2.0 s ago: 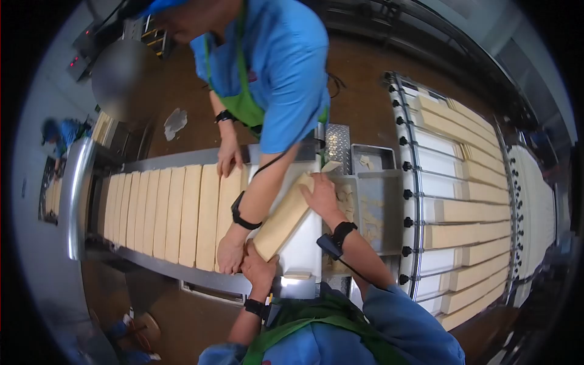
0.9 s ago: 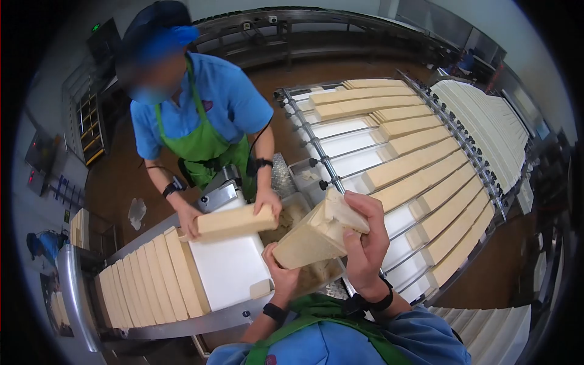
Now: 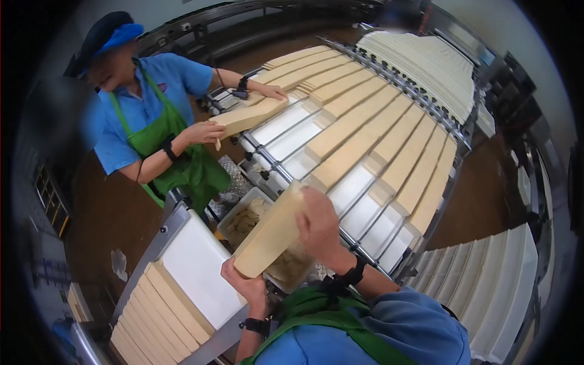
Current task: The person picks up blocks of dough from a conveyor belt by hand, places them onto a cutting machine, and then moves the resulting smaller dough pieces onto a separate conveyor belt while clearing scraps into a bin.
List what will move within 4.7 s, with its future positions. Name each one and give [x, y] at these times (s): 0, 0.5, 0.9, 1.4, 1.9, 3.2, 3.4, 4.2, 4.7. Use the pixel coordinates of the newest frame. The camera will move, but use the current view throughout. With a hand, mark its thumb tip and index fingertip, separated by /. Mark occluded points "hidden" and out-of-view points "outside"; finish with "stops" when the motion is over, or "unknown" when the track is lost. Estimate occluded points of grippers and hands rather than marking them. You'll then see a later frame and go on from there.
long dough block: [272, 231] [341, 200] [340, 197] [347, 191] [348, 183] hidden hidden [363, 179] [363, 179]
long dough block: [169, 312] [169, 312] [169, 312] [169, 312] [169, 312] [194, 293] [198, 290] [213, 272] [210, 271]
left hand: [257, 263]/[233, 257] [330, 235]/[313, 206] [330, 222]/[318, 195] [332, 207]/[318, 188] [324, 214]/[319, 190] [208, 329]/[194, 336] [208, 327]/[192, 335] [213, 317]/[191, 318] [222, 304]/[196, 306]
right hand: [300, 212]/[305, 190] [366, 166]/[371, 163] [355, 167]/[369, 169] [364, 172]/[376, 160] [331, 211]/[330, 189] [161, 290]/[149, 280] [157, 279]/[151, 268] [181, 246]/[178, 233] [187, 248]/[190, 231]

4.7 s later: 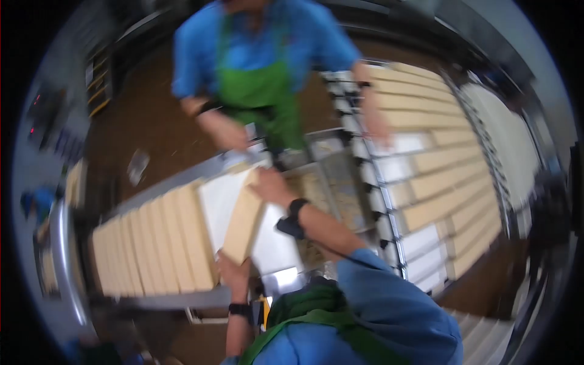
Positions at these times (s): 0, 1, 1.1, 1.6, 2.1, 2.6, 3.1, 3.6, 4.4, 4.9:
long dough block: [244, 219] [421, 250] [421, 250] [448, 243] [447, 242] [444, 240] [439, 241] stops
small dough chunk: hidden hidden hidden [437, 288] [437, 288] [437, 288] [437, 288] [437, 288] [437, 288] [437, 266]
left hand: [249, 260]/[219, 249] [405, 269]/[405, 245] [405, 268]/[405, 245] [417, 257]/[423, 239] [398, 258]/[417, 237] [327, 244]/[328, 227] [311, 269]/[316, 260] [313, 271]/[313, 259] [315, 271]/[315, 260] [317, 271]/[319, 263]
right hand: [248, 188]/[258, 173] [438, 223]/[443, 227] [438, 225]/[443, 227] [426, 252]/[435, 240] [405, 259]/[419, 244] [406, 259]/[417, 245] [405, 258]/[418, 243] [402, 259]/[422, 245] [405, 258]/[419, 247] [446, 274]/[457, 272]

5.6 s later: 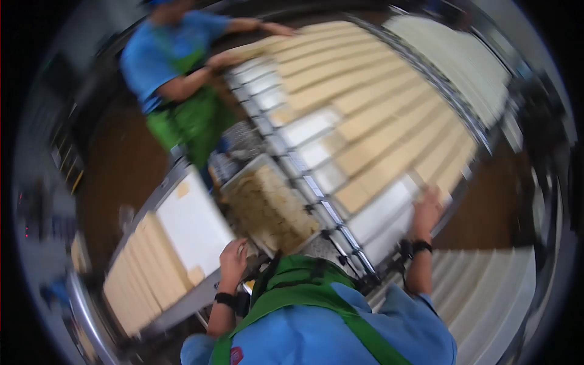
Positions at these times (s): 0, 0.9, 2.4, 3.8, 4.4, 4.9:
long dough block: [164, 258] [145, 266] [174, 238] [399, 197] [390, 193] hidden
long dough block: [139, 276] [139, 276] [139, 276] [139, 276] [139, 276] [152, 260]
left hand: [246, 249]/[245, 241] [188, 276]/[174, 284] [199, 261]/[178, 261] [363, 229]/[360, 202] [261, 218]/[245, 198] [190, 285]/[174, 293]
right hand: [417, 204]/[430, 187] [155, 225]/[148, 217] [185, 195]/[188, 190] [383, 206]/[397, 190] [332, 213]/[335, 184] [160, 235]/[152, 223]

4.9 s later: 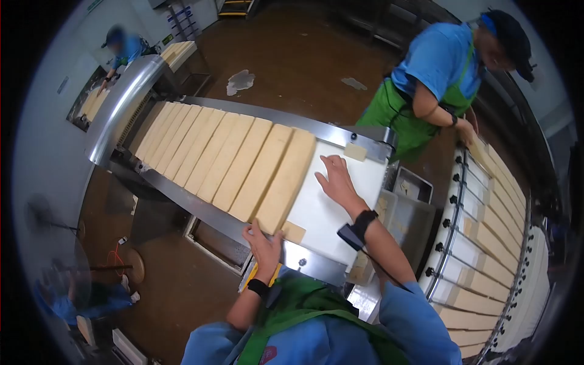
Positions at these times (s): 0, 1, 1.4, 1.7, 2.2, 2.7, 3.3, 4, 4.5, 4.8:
long dough block: [287, 182] [336, 207] [337, 213] [407, 291] [394, 346] [398, 346] [415, 351] [438, 359] hidden hidden
long dough block: [261, 174] [261, 174] [261, 174] [261, 174] [261, 174] [261, 174] [261, 174] [261, 174] [300, 189] [301, 193]
left hand: [279, 234]/[253, 219] [297, 227]/[286, 197] [314, 235]/[316, 209] [395, 298]/[418, 282] [385, 364]/[404, 349] [394, 359]/[403, 344] [401, 356]/[422, 348] [358, 263]/[363, 246] [290, 235]/[266, 216] [294, 237]/[269, 217]
right hand: [318, 175]/[322, 157] [361, 174]/[376, 176] [389, 215]/[406, 215] [453, 321]/[459, 325] [437, 351]/[435, 353] [440, 352]/[447, 354] [402, 359]/[421, 352] [414, 318]/[434, 303] [313, 161]/[319, 145] [309, 151]/[317, 140]

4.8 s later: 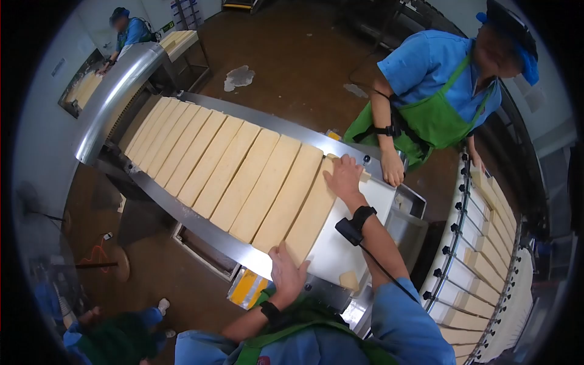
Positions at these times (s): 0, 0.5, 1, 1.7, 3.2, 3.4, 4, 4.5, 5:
long dough block: [310, 214] [342, 228] [398, 249] [465, 276] hidden hidden [477, 285] stops
long dough block: [287, 199] [287, 199] [287, 199] [287, 199] [317, 214] [320, 217] [345, 226] [396, 252] [445, 289]
left hand: [307, 264]/[282, 243] [325, 261]/[308, 238] [366, 266]/[369, 246] [459, 277]/[469, 258] [318, 264]/[294, 248] [320, 264]/[295, 248] [333, 261]/[316, 236] [380, 272]/[386, 252] [445, 297]/[462, 282]
right hand: [325, 173]/[334, 162] [371, 197]/[384, 193] [431, 245]/[442, 242] [470, 278]/[476, 282] [337, 178]/[342, 163] [336, 174]/[344, 164] [377, 197]/[387, 192] [447, 254]/[457, 251] [470, 292]/[468, 296]

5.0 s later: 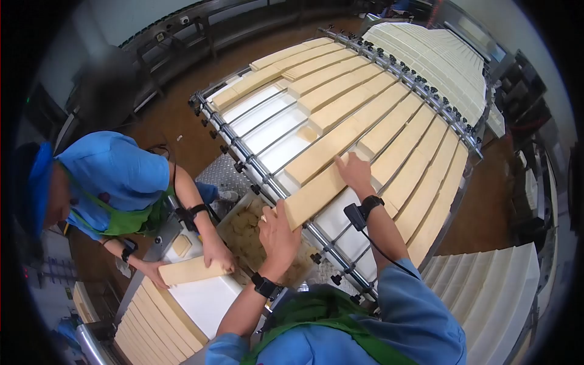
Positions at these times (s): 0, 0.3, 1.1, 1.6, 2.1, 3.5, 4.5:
long dough block: [315, 194] [320, 191] [330, 187] [340, 181] [342, 184] hidden [376, 171]
long dough block: [176, 316] [176, 316] [176, 316] [176, 316] [176, 316] [211, 285] [249, 254]
left hand: [295, 227]/[282, 200] [303, 223]/[287, 196] [281, 225]/[273, 201] [237, 286]/[225, 276] [222, 316]/[217, 309] [200, 338]/[185, 343] [221, 302]/[200, 293]
right hand: [338, 157]/[349, 157] [336, 160]/[352, 154] [303, 213]/[295, 201] [302, 211]/[295, 207] [308, 205]/[295, 184] [152, 293]/[145, 283] [242, 245]/[250, 227]

